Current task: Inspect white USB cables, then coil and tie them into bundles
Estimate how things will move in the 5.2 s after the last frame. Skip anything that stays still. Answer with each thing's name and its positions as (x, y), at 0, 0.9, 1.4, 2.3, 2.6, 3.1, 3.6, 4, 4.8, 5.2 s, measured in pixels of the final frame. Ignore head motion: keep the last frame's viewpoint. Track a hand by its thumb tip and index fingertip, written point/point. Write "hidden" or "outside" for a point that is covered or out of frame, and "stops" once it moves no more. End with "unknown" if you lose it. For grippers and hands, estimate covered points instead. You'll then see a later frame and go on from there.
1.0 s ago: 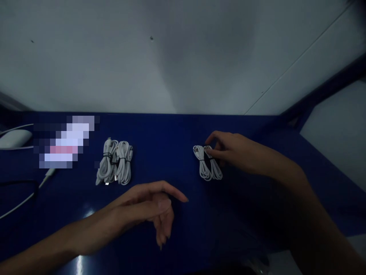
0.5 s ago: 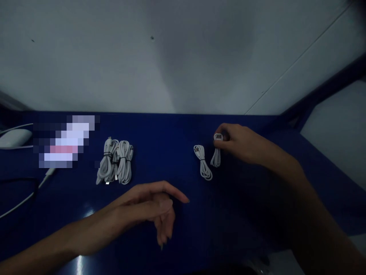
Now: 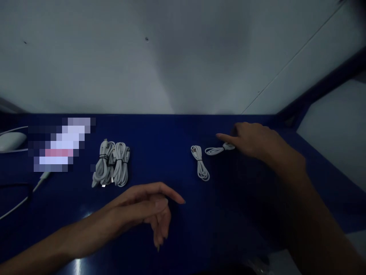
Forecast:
coiled white USB cable: (223, 148) (231, 167) (211, 157) (213, 160) (216, 153) (189, 165) (199, 159) (201, 159) stops
left hand: (170, 196)/(185, 203) (171, 196)/(185, 207) (172, 194)/(185, 205) (171, 196)/(186, 206) (173, 196)/(185, 206) (173, 193)/(185, 206) (173, 194)/(185, 206) (165, 200)/(174, 201) (131, 159)/(114, 169) (127, 159)/(113, 172)
right hand: (218, 134)/(230, 141) (222, 169)/(229, 168) (201, 153)/(214, 163) (206, 159)/(217, 167) (206, 152)/(218, 161) (187, 160)/(194, 169) (196, 152)/(202, 154) (199, 154)/(205, 160) (196, 147)/(209, 140) (198, 155)/(206, 148)

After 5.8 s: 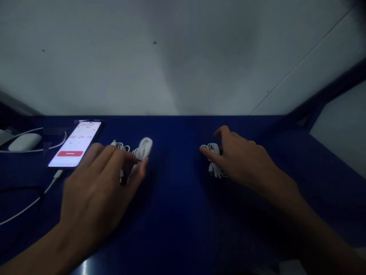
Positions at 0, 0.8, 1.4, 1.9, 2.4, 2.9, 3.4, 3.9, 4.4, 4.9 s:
coiled white USB cable: (211, 160) (212, 161) (212, 146) stops
coiled white USB cable: (140, 158) (155, 170) (164, 175) (166, 175) (169, 175) (167, 169) (167, 174) (168, 176) (165, 182) (162, 174)
left hand: (144, 163)/(137, 167) (158, 177)/(150, 181) (164, 180)/(160, 183) (165, 178)/(161, 182) (171, 175)/(180, 182) (165, 175)/(172, 170) (164, 174)/(173, 168) (161, 173)/(173, 166) (170, 179)/(174, 180) (170, 182)/(171, 173)
right hand: (202, 146)/(215, 139) (202, 146)/(213, 139) (191, 147)/(190, 137) (184, 159)/(177, 156) (171, 168)/(174, 176) (176, 170)/(174, 168) (176, 169)/(176, 168) (178, 167)/(176, 173) (173, 180)/(179, 186) (173, 188)/(181, 191)

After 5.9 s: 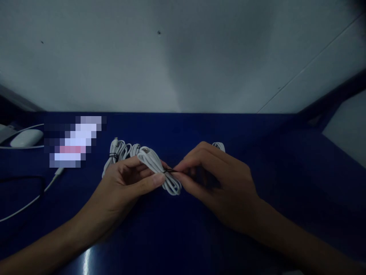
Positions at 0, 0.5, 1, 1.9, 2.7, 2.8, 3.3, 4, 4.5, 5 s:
coiled white USB cable: (161, 171) (157, 169) (159, 172) (163, 176) (165, 178) (166, 178) (161, 173) (160, 171) (159, 170) (163, 171)
black twist tie: (170, 170) (170, 174) (170, 173) (175, 177) (172, 177) (172, 178) (171, 179) (171, 176) stops
left hand: (163, 176)/(166, 168) (166, 177)/(165, 167) (171, 183)/(169, 168) (172, 185)/(173, 176) (167, 179)/(175, 175) (169, 183)/(177, 176) (168, 179)/(175, 170) (168, 176)/(173, 165) (168, 176)/(171, 169) (171, 182)/(173, 170)
right hand: (175, 174)/(177, 175) (171, 188)/(178, 184) (180, 169)/(177, 176) (180, 175)/(188, 184) (178, 173)/(177, 176) (178, 173)/(177, 176) (172, 183)/(176, 190) (172, 183)/(173, 179) (179, 177)/(182, 186) (174, 179)/(173, 181)

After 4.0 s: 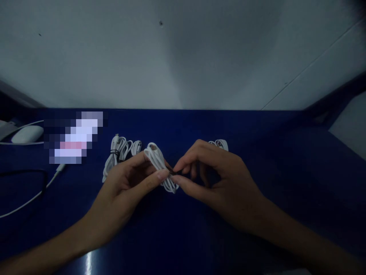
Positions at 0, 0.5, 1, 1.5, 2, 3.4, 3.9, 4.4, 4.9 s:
coiled white USB cable: (162, 168) (161, 166) (165, 168) (167, 168) (166, 171) (167, 173) (167, 173) (163, 170) (151, 157)
black twist tie: (173, 173) (173, 172) (173, 172) (175, 173) (173, 171) (172, 168) (173, 168) (171, 172) (168, 182)
left hand: (170, 173)/(175, 162) (171, 173)/(174, 166) (173, 179)/(175, 166) (172, 178)/(173, 177) (167, 173)/(169, 173) (170, 170)/(176, 163) (168, 171)/(173, 162) (164, 167)/(173, 158) (149, 150)/(161, 150)
right hand: (174, 181)/(175, 176) (181, 174)/(185, 183) (176, 176)/(175, 178) (182, 175)/(180, 177) (184, 168)/(179, 173) (186, 162)/(180, 166) (182, 164)/(179, 168) (178, 169)/(177, 174) (177, 180)/(174, 186)

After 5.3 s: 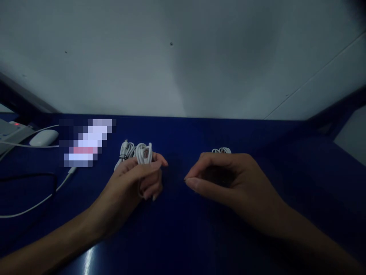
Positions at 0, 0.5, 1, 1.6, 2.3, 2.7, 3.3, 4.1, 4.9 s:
coiled white USB cable: (144, 162) (143, 169) (146, 173) (148, 171) (149, 172) (151, 176) (153, 180) (150, 175) (150, 173)
black twist tie: (178, 184) (180, 178) (176, 183) (175, 185) (180, 182) (179, 180) (183, 184) (181, 172) hidden
left hand: (164, 160)/(167, 165) (173, 171)/(170, 180) (173, 171)/(162, 187) (170, 177)/(156, 189) (172, 173)/(160, 189) (176, 178)/(162, 194) (179, 183)/(175, 195) (175, 174)/(170, 187) (173, 171)/(169, 182)
right hand: (185, 183)/(188, 189) (186, 182)/(186, 187) (185, 180)/(187, 192) (188, 180)/(183, 192) (190, 181)/(190, 189) (193, 174)/(188, 172) (184, 184)/(184, 190) (192, 169)/(189, 173) (192, 165)/(192, 160)

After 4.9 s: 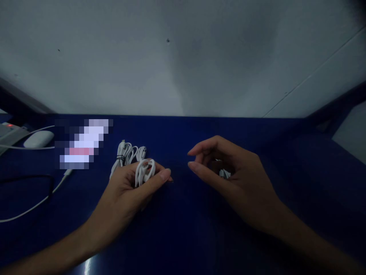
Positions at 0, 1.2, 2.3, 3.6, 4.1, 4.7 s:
coiled white USB cable: (145, 173) (150, 176) (154, 180) (151, 178) (156, 178) (166, 184)
black twist tie: hidden (177, 179) (179, 187) hidden hidden hidden
left hand: (170, 170)/(166, 181) (177, 184)/(171, 195) (179, 187)/(169, 199) (178, 178)/(176, 186) (176, 180)/(175, 176) (169, 173)/(180, 164)
right hand: (189, 164)/(189, 158) (184, 180)/(180, 182) (181, 192)/(183, 196) (190, 167)/(194, 176) (200, 161)/(203, 168) (198, 157)/(200, 165)

